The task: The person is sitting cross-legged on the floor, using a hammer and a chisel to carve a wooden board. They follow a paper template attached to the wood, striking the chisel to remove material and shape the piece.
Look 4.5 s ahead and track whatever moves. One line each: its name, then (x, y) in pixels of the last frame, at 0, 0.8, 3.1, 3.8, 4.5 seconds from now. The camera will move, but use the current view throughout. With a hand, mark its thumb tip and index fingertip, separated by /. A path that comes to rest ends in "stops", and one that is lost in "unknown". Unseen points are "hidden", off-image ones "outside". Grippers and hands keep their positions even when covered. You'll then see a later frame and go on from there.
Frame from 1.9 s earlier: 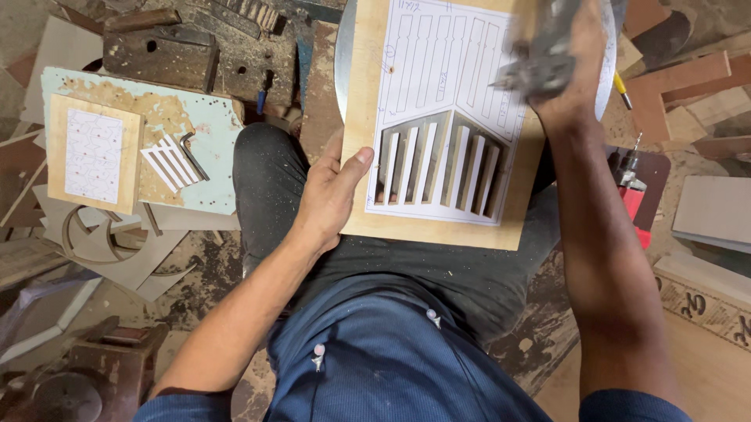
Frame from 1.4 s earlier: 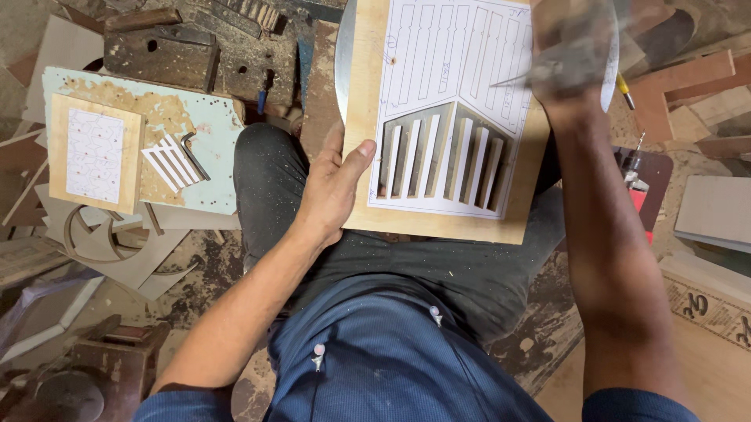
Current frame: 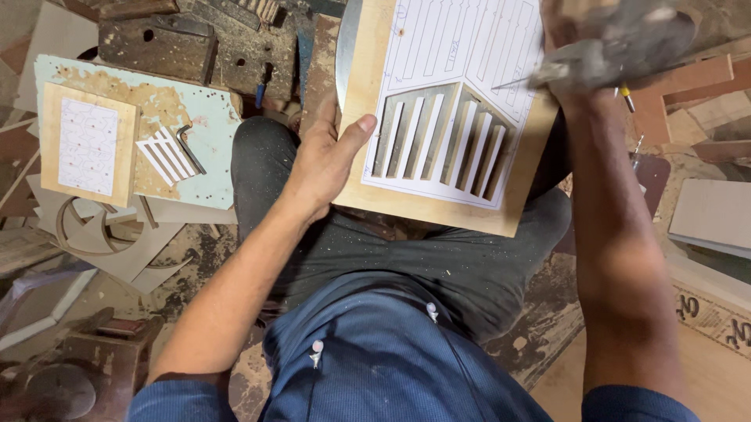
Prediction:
slotted wooden board with paper template: (458, 81) (466, 46) (492, 34) (510, 85) (513, 86)
left hand: (369, 122)/(354, 90) (479, 201)/(467, 125) (460, 151)/(449, 83) (452, 111)/(451, 48) (457, 100)/(459, 37)
right hand: (580, 16)/outside (586, 61)/(598, 23) (605, 6)/outside (564, 157)/(599, 112) (554, 158)/(594, 128)

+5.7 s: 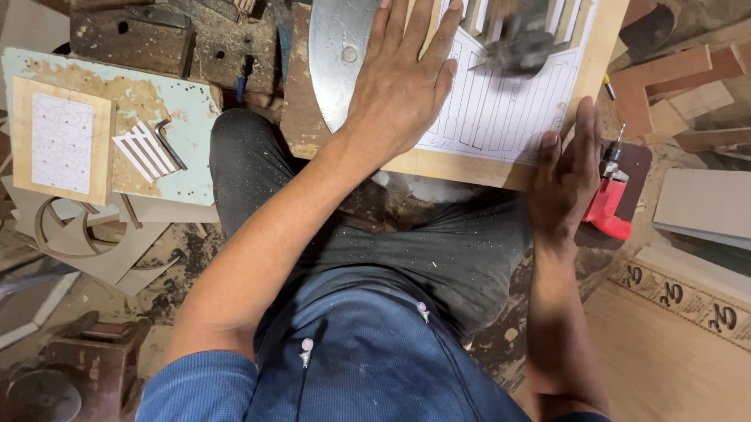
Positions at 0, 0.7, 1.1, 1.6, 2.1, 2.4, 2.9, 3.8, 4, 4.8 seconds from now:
slotted wooden board with paper template: (502, 54) (500, 46) (505, 43) (508, 39) (510, 34) (511, 32) (513, 25) (521, 17) (516, 15) (450, 26)
left hand: (454, 62)/(453, 0) (454, 54)/outside (456, 49)/outside (454, 44)/outside (457, 37)/outside (460, 31)/outside (460, 26)/(450, 6) unknown
right hand: (552, 134)/(587, 104) (556, 123)/(591, 94) (556, 123)/(590, 92) (559, 117)/(594, 82) (562, 111)/(594, 80) (564, 108)/(594, 80) (568, 98)/(600, 68) (573, 93)/(590, 67) (570, 89)/(598, 56) (476, 120)/(527, 74)

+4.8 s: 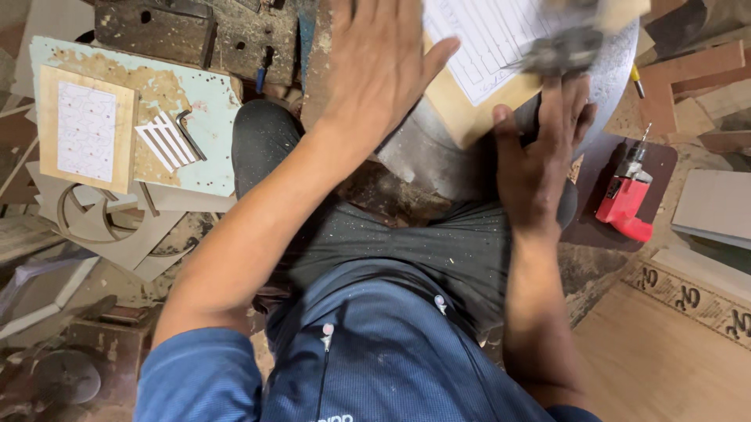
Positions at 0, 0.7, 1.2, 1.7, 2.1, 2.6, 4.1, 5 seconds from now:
slotted wooden board with paper template: (475, 14) (416, 23) (415, 24) (417, 52) (434, 122) (444, 123) (443, 109) (443, 95)
left hand: (447, 41)/outside (424, 151)/(437, 73) (429, 151)/(437, 74) unknown
right hand: (498, 111)/(552, 65) (533, 85)/(533, 60) (513, 78)/(527, 48) (528, 76)/(534, 44) (539, 60)/(541, 42) (538, 62)/(545, 38) (537, 52)/(598, 3) (541, 34)/outside

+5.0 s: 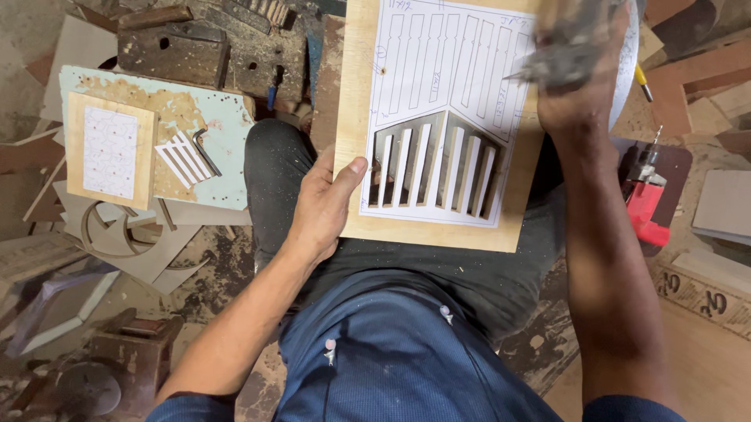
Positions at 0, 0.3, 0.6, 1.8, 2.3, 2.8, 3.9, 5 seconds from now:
slotted wooden board with paper template: (445, 107) (448, 102) (448, 96) (454, 84) (452, 76) (454, 58) (479, 23) (493, 19)
left hand: (360, 161)/(367, 141) (359, 156)/(367, 138) (360, 153)/(367, 133) (365, 139)/(368, 119) (361, 133)/(364, 109) (354, 93)/(311, 33) (443, 149)/(464, 97) (429, 137)/(465, 90)
right hand: (542, 42)/(558, 6) (615, 44)/(598, 6) (567, 41)/outside (564, 30)/outside (565, 29)/outside (574, 37)/(591, 8) (568, 101)/(605, 69) (620, 24)/outside

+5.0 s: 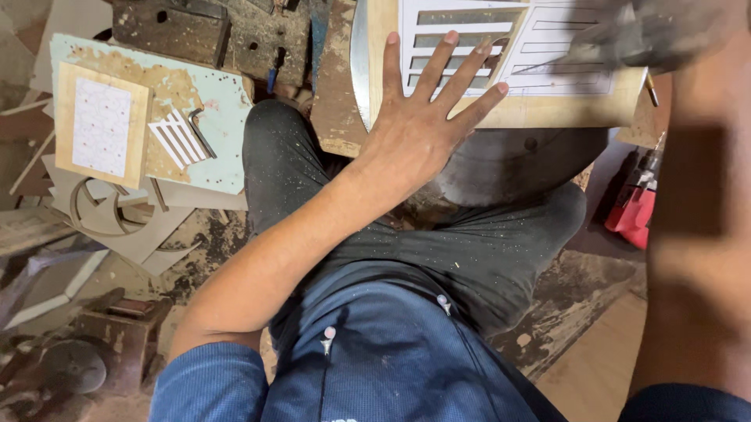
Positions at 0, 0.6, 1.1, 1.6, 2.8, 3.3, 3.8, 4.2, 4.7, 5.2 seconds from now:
slotted wooden board with paper template: (526, 14) (540, 20) (553, 56) (556, 93) (558, 83) (560, 79) (560, 72) (559, 71) (564, 65) (564, 60)
left hand: (457, 130)/(499, 82) (490, 137)/(489, 67) (495, 115)/(488, 41) (493, 105)/(503, 40) (495, 89)/(511, 26) (497, 84)/(512, 22) (497, 80)/(510, 17) (497, 78)/(511, 14) (500, 72)/(512, 6) (502, 66)/outside
right hand: (650, 26)/outside (670, 28)/(676, 9) (645, 121)/(674, 106) (598, 172)/(646, 142) (605, 155)/(647, 131) (606, 155)/(650, 126) (609, 148)/(651, 120) (607, 149)/(650, 120) (613, 142)/(655, 117) (612, 141)/(656, 115)

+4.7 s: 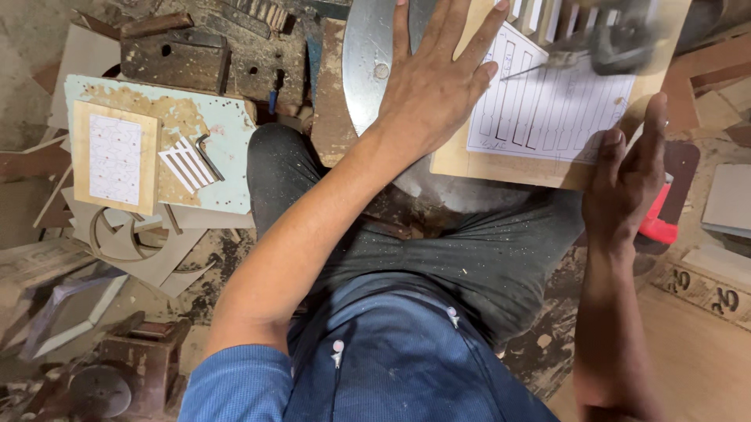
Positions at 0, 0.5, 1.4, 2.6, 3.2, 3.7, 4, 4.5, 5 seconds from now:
slotted wooden board with paper template: (559, 59) (559, 54) (562, 40) (566, 28) (569, 22) (564, 29) (533, 36) (434, 26) (425, 29)
left hand: (493, 70)/(501, 3) (495, 64)/outside (497, 52)/outside (498, 33)/outside (504, 30)/outside unknown
right hand: (615, 134)/(657, 105) (614, 133)/(658, 103) (621, 126)/(661, 95) (626, 106)/(669, 78) (628, 103)/(661, 72) (509, 143)/(560, 102) (486, 126)/(538, 88) (536, 113)/(549, 101) (520, 105)/(536, 78)

